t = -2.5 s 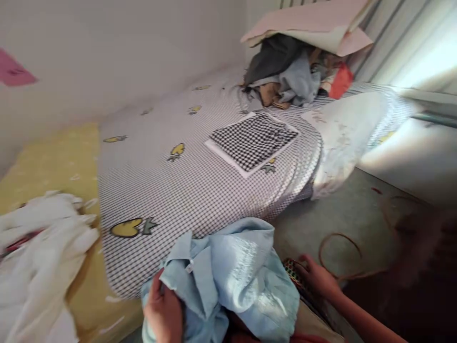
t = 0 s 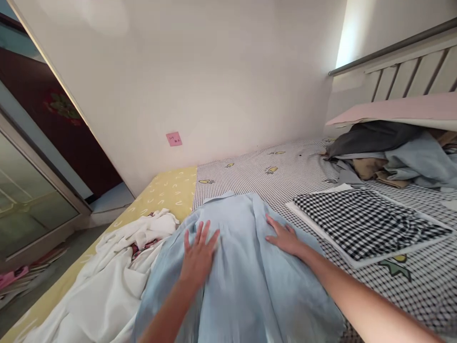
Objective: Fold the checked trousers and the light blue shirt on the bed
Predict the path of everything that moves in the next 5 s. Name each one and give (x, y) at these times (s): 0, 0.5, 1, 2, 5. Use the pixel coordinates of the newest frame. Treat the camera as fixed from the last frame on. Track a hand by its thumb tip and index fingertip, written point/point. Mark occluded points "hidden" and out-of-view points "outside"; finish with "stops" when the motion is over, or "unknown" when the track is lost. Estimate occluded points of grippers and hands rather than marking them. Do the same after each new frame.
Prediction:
light blue shirt: (241, 276) (241, 278) (241, 274) (252, 286) hidden
left hand: (207, 249)/(219, 233) (213, 257)/(214, 243) (211, 257)/(210, 243) (214, 258)/(211, 247) unknown
right hand: (268, 235)/(264, 215) (331, 272)/(331, 261) (382, 211)/(357, 215) (294, 268)/(289, 250) unknown

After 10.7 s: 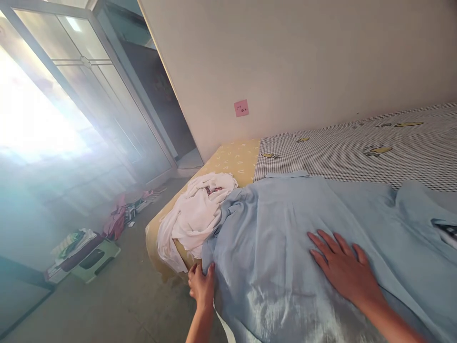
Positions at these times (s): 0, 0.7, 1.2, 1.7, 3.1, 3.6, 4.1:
light blue shirt: hidden (308, 252) (336, 252) (317, 257) hidden (330, 263) (337, 262)
right hand: (314, 252)/(310, 235) (310, 248)/(305, 232) (309, 247)/(304, 232) (315, 251)/(308, 233) (317, 243)/(317, 232) (353, 206)/(346, 204) (345, 255)/(334, 238)

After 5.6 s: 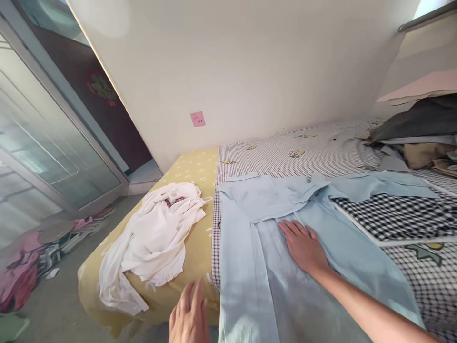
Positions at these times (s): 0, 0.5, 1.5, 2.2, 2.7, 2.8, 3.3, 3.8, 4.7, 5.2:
light blue shirt: (289, 257) (289, 257) (289, 257) (289, 257) (289, 257) (289, 257) (283, 232) (282, 227) (283, 230) (286, 230)
left hand: (205, 291)/(208, 269) (242, 237)/(241, 224) (244, 240)/(244, 224) (244, 240)/(243, 225) (243, 244)/(241, 226) (243, 244)/(241, 226) (213, 208)/(217, 210) (217, 186)/(218, 182) (212, 178)/(216, 177) (234, 204)/(236, 196)
right hand: (290, 235)/(279, 224) (288, 235)/(277, 224) (251, 206)/(250, 198) (245, 197)/(242, 185) (243, 205)/(247, 196) (249, 202)/(255, 194) (259, 200)/(258, 196) (259, 198)/(258, 196) (261, 198)/(263, 192) (262, 196)/(265, 192)

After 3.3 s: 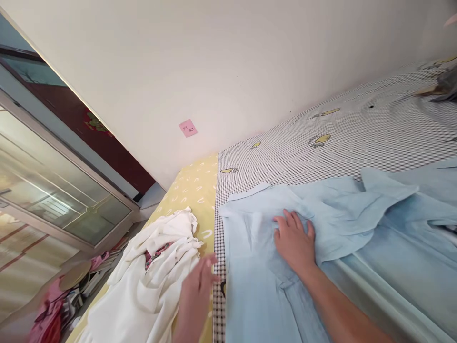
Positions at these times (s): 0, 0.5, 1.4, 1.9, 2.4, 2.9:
light blue shirt: (328, 267) (325, 262) (328, 265) (333, 264) (333, 265) (333, 259)
left hand: (208, 263)/(217, 259) (216, 214)/(218, 206) (205, 207)/(212, 203) (243, 238)/(245, 224) (242, 237)/(242, 225) (241, 237)/(240, 221)
right hand: (279, 229)/(276, 220) (278, 226)/(276, 222) (281, 225)/(282, 212) (283, 222)/(286, 212) (292, 212)/(288, 204) (284, 214)/(288, 216)

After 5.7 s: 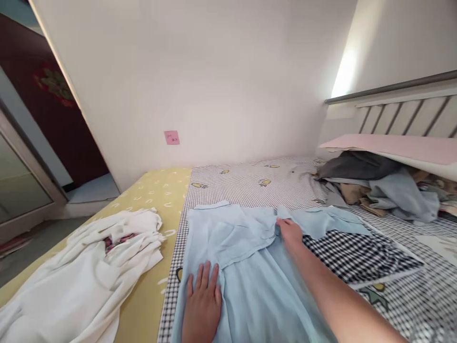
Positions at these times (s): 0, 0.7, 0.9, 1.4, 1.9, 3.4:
right hand: (275, 215)/(276, 221) (279, 214)/(286, 219) (277, 211)/(284, 218) (279, 216)/(287, 224) (196, 238)/(195, 237) (223, 248)/(220, 237)

